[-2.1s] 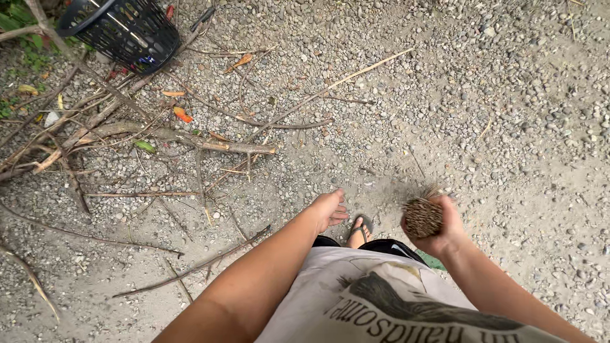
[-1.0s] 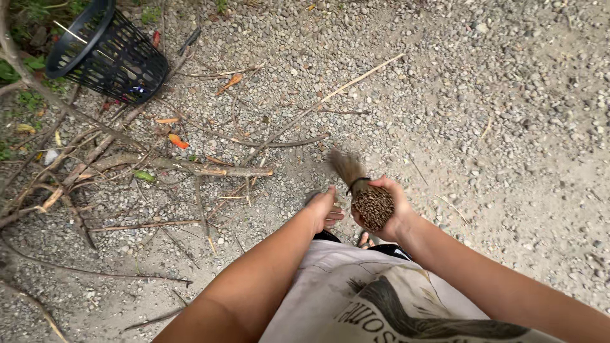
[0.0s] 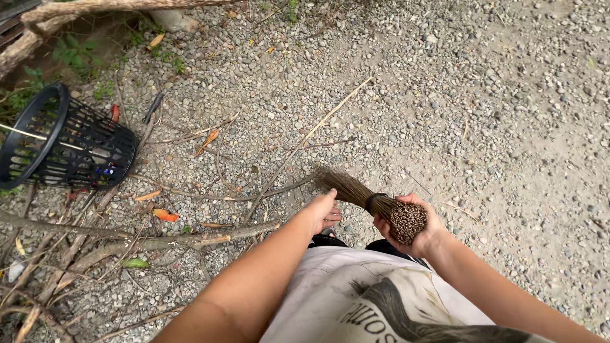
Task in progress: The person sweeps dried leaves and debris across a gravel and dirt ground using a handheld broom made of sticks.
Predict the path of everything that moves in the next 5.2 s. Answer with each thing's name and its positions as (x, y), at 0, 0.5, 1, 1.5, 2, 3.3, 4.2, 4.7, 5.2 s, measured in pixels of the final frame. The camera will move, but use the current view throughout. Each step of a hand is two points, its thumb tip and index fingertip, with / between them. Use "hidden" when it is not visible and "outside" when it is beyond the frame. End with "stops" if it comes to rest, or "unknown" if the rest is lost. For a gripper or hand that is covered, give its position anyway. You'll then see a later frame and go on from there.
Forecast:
stick broom: (374, 202) (448, 202) (459, 195) (471, 235) (580, 241) (484, 101) (518, 42) (589, 4) (605, 57)
left hand: (334, 191)/(337, 204) (349, 194)/(349, 205) (365, 191)/(365, 203) (429, 208)/(423, 217) (457, 209)/(447, 217) (400, 109)/(394, 126) (449, 53)/(441, 72) (495, 33)/(484, 54) (514, 37)/(495, 58)
right hand: (402, 199)/(381, 205) (451, 188)/(440, 189) (477, 192)/(461, 197) (508, 239)/(484, 243) (595, 246)/(567, 246) (515, 101)/(492, 111) (554, 36)/(527, 48) outside/(585, 8) outside/(607, 64)

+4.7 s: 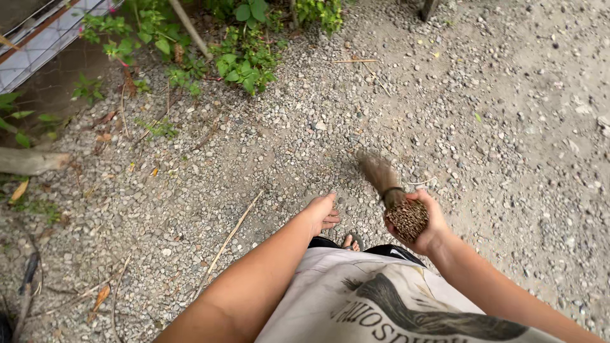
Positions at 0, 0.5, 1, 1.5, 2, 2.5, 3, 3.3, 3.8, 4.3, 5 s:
stick broom: (394, 197) (426, 251) outside (419, 327) outside outside (482, 302) (511, 334) outside outside outside
broad green leaf: outside outside outside outside outside outside outside outside outside outside (578, 305)
left hand: (333, 193)/(335, 204) (354, 194)/(348, 207) (354, 222)/(346, 227) (380, 249)/(368, 247) (405, 312)/(392, 308) (425, 317)/(407, 311) (470, 266)/(445, 262) (490, 273)/(466, 266) (488, 307)/(467, 296) outside outside
right hand: (410, 195)/(394, 198) (452, 265)/(430, 259) outside outside/(414, 333) outside outside (502, 314)/(491, 303) outside/(490, 334) outside outside outside

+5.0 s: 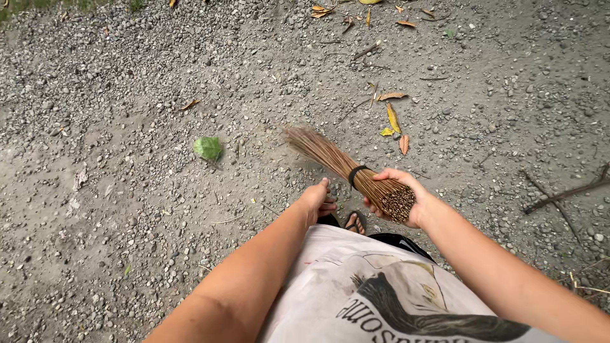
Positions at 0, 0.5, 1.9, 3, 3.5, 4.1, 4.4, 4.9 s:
stick broom: (355, 174) (398, 150) (399, 65) (521, 66) (444, 17) (365, 13) outside (420, 10)
broad green leaf: (208, 148) (189, 145) stops
curled brown leaf: (393, 95) (393, 95) (393, 95) (393, 95) (397, 54) (367, 6) stops
left hand: (325, 179)/(332, 190) (320, 151)/(322, 162) (317, 92)/(320, 105) (403, 62)/(401, 78) (387, 46)/(387, 61) (332, 34)/(335, 48) (331, 24)/(334, 38) (330, 25)/(331, 41)
right hand: (379, 176)/(366, 187) (395, 136)/(388, 144) (404, 58)/(398, 67) (534, 51)/(517, 54) (465, 10)/(452, 24) (362, 5)/(360, 17) outside outside/(412, 12)

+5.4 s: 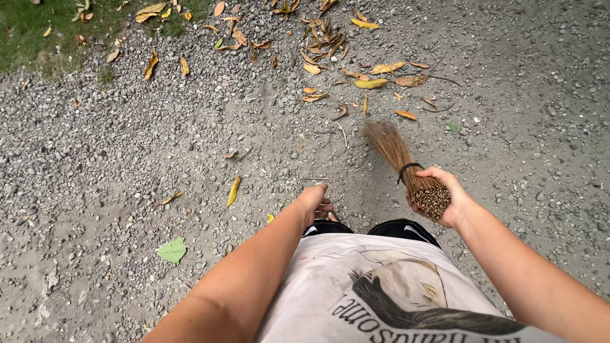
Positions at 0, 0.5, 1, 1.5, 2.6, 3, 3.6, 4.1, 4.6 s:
stick broom: (409, 171) (356, 165) (510, 123) (483, 105) (421, 87) (333, 72) (305, 87) (424, 62) (369, 37)
left hand: (325, 186)/(327, 192) (319, 175)/(323, 182) (403, 130)/(402, 138) (407, 123)/(405, 132) (339, 119)/(343, 129) (309, 106)/(311, 116) (293, 111)/(298, 121) (313, 91)/(314, 101) (343, 73)/(343, 86)
right hand: (420, 172)/(411, 179) (369, 163)/(366, 174) (502, 115)/(494, 123) (513, 101)/(496, 114) (420, 79)/(417, 88) (354, 67)/(350, 85) (324, 75)/(318, 93) (420, 50)/(415, 59) (394, 28)/(388, 46)

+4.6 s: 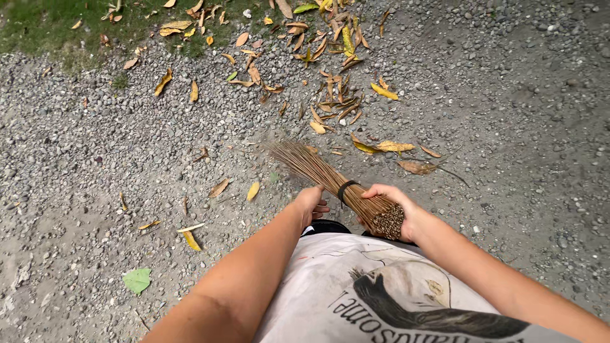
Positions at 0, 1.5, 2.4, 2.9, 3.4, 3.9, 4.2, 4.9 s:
stick broom: (341, 190) (386, 146) (298, 135) (391, 129) (335, 120) (274, 134) (336, 113) (286, 112)
speckled orange-yellow leaf: (395, 147) (394, 116) (350, 72) stops
broad brown leaf: (417, 167) (316, 134) (206, 121) stops
left hand: (323, 185)/(323, 193) (331, 161)/(334, 169) (299, 145)/(307, 154) (297, 135)/(301, 144) (298, 136)/(302, 146) (273, 143)/(282, 156) (288, 130)/(293, 142) (279, 121)/(288, 135)
right hand: (369, 192)/(361, 204) (405, 142)/(397, 156) (319, 128)/(316, 143) (384, 119)/(382, 128) (355, 116)/(347, 129) (287, 125)/(287, 140) (342, 109)/(339, 121) (308, 106)/(307, 121)

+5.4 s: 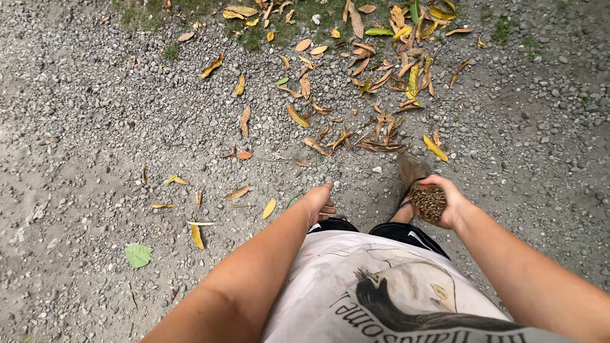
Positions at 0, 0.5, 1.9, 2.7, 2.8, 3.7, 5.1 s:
stick broom: (421, 191) (446, 147) (337, 125) (325, 123) (329, 113) (348, 102) (489, 97)
curved yellow-green leaf: (297, 116) (297, 116) (297, 116) (297, 116) (297, 116) (291, 79) (296, 73)
speckled orange-yellow leaf: (420, 169) (418, 150) hidden hidden hidden hidden hidden
narrow bright yellow leaf: (435, 148) (435, 148) (349, 106) (337, 80) (337, 80) hidden hidden
left hand: (330, 183)/(330, 192) (380, 153)/(380, 167) (322, 140)/(332, 155) (311, 119)/(316, 137) (314, 114)/(320, 131) (309, 111)/(313, 126) (413, 83)/(409, 100)
right hand: (422, 180)/(415, 190) (462, 161)/(451, 169) (357, 120)/(348, 132) (335, 115)/(327, 128) (349, 110)/(337, 120) (369, 101)/(357, 113) (488, 84)/(478, 95)

